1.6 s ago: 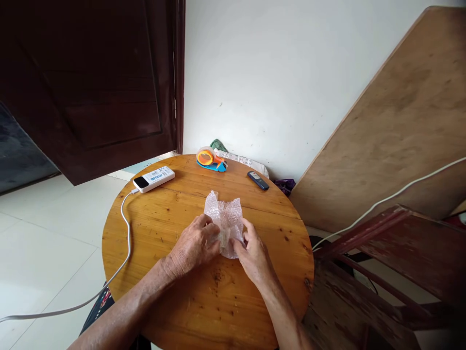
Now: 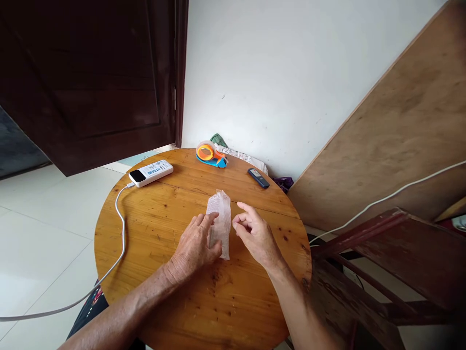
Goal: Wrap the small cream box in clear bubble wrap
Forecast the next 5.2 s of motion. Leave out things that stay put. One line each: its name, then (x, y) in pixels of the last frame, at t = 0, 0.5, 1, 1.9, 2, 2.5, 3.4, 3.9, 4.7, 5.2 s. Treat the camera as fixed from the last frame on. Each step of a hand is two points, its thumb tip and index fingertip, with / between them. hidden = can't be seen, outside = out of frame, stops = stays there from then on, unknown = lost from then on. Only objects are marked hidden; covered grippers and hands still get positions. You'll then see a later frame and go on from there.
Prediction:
clear bubble wrap sheet: (220, 224) (218, 222) (219, 222) (218, 220) (219, 219) (219, 229) (220, 240) (219, 235) (214, 238) (215, 234)
left hand: (215, 242)/(218, 215) (215, 242)/(225, 226) (215, 243)/(225, 233) (215, 242)/(226, 231) (214, 242)/(225, 236) (214, 238)/(207, 217) (219, 248)/(223, 231) (216, 238)/(212, 209) (213, 227)/(211, 211) (211, 234)/(210, 209)
right hand: (235, 222)/(234, 203) (225, 224)/(217, 207) (221, 209)/(229, 195) (220, 214)/(226, 195) (219, 212)/(223, 197) (221, 225)/(219, 224) (224, 232)/(223, 236) (224, 224)/(224, 233) (221, 224)/(216, 227) (223, 222)/(216, 223)

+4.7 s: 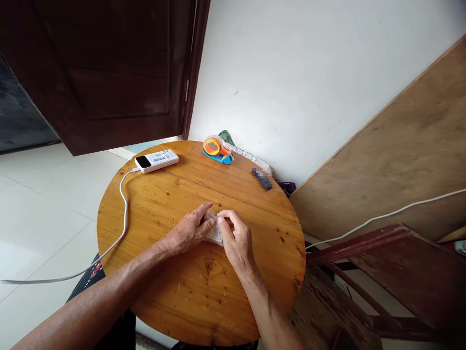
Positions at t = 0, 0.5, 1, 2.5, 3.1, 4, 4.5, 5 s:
left hand: (214, 219)/(213, 204) (211, 226)/(213, 202) (215, 222)/(217, 211) (211, 225)/(218, 225) (203, 215)/(206, 216) (205, 219)/(207, 222) (208, 217)/(205, 219) (206, 223)/(216, 211)
right hand: (222, 217)/(217, 220) (224, 216)/(218, 216) (222, 227)/(216, 224) (228, 227)/(220, 229) (226, 229)/(223, 219) (225, 210)/(223, 213) (233, 178)/(232, 177) (220, 212)/(228, 217)

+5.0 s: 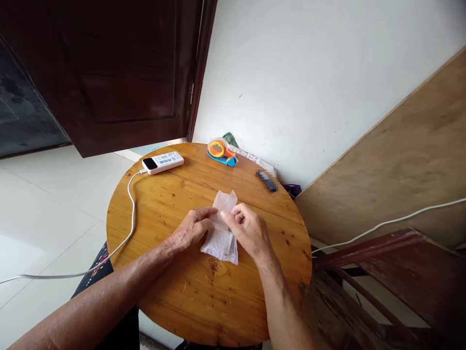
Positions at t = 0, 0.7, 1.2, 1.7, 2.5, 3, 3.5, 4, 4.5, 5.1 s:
clear bubble wrap sheet: (222, 229) (227, 219) (234, 220) (223, 215) (223, 241) (223, 233) stops
small cream box: hidden (223, 228) (223, 228) (223, 228) (225, 228) (271, 230) (276, 230) stops
left hand: (211, 224)/(221, 212) (202, 214)/(204, 217) (224, 230)/(230, 212) (203, 200)/(200, 216) (213, 241)/(219, 207) (219, 250)/(221, 213) (218, 250)/(213, 207) (218, 236)/(211, 206) (212, 228)/(205, 202) (220, 240)/(219, 216)
right hand: (225, 213)/(233, 219) (248, 214)/(247, 204) (254, 207)/(255, 198) (226, 246)/(218, 245) (227, 234)/(226, 214) (271, 234)/(283, 219) (227, 209)/(227, 199) (235, 208)/(238, 202) stops

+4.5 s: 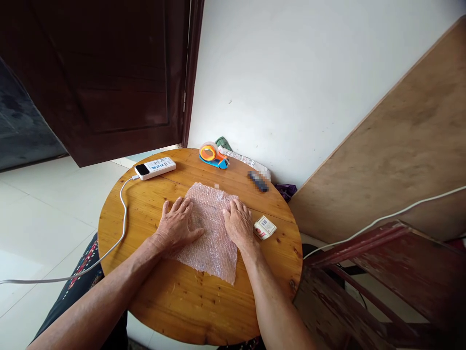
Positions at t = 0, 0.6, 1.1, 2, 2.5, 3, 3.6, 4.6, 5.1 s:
clear bubble wrap sheet: (210, 231) (212, 232) (210, 231) (207, 211) (209, 224) (209, 233) (209, 234) (213, 216) (213, 211)
small cream box: (264, 228) (264, 228) (264, 228) (171, 218) (216, 218) (210, 221) (208, 224) stops
left hand: (202, 229)/(195, 204) (209, 240)/(209, 217) (208, 266)/(217, 233) (232, 243)/(233, 222) (200, 244)/(211, 222) (196, 245)/(206, 211) (194, 244)/(205, 210) (194, 230)/(197, 233) (202, 217)/(203, 215)
right hand: (226, 209)/(229, 202) (227, 209)/(231, 200) (231, 207)/(233, 197) (172, 219)/(177, 211) (215, 217)/(219, 212) (212, 231)/(212, 214) (213, 232)/(210, 216) (222, 218)/(217, 206) (218, 220)/(220, 224)

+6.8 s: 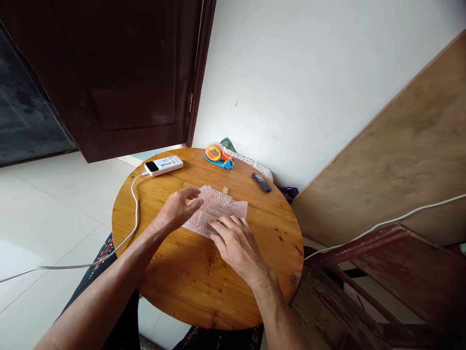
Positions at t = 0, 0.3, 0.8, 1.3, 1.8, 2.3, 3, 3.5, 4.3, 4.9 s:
clear bubble wrap sheet: (215, 213) (207, 208) (209, 208) (220, 210) (228, 221) (227, 221) (220, 213) stops
left hand: (201, 203)/(200, 197) (181, 216)/(176, 208) (193, 218)/(193, 218) (209, 231)/(212, 228) (210, 225)/(214, 229) (214, 229)/(221, 229) (218, 232)/(219, 233) (214, 233)/(222, 213) (212, 230)/(218, 219) (211, 229)/(222, 224)
right hand: (213, 233)/(207, 228) (209, 232)/(205, 225) (209, 228)/(207, 225) (219, 234)/(219, 219) (238, 230)/(235, 223) (235, 233)/(241, 242) (225, 223)/(227, 210) (222, 222)/(219, 211) (234, 220)/(234, 206) (235, 211)/(237, 203)

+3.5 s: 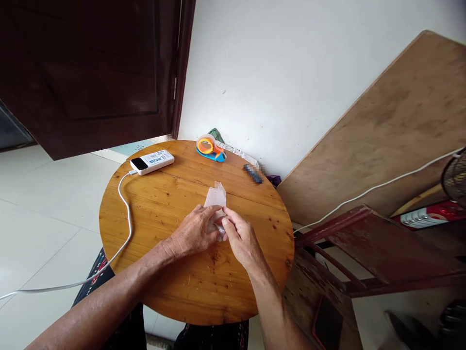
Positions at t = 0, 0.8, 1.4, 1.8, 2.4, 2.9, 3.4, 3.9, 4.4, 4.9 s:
clear bubble wrap sheet: (216, 208) (216, 212) (217, 211) (216, 210) (218, 210) (218, 209) (217, 209) (218, 210) (216, 231) (219, 228)
left hand: (216, 230)/(221, 209) (212, 227)/(217, 215) (212, 227)/(222, 220) (211, 230)/(226, 215) (212, 230)/(221, 221) (210, 230)/(224, 216) (210, 230)/(224, 217) (211, 225)/(209, 202) (211, 227)/(216, 219) (215, 229)/(218, 217)
right hand: (223, 219)/(218, 208) (234, 216)/(233, 201) (232, 205)/(233, 197) (216, 195)/(219, 196) (219, 194)/(222, 197) (216, 198)/(217, 199) (215, 196)/(216, 198) (220, 197)/(217, 197) (220, 238)/(213, 230) (222, 228)/(217, 223)

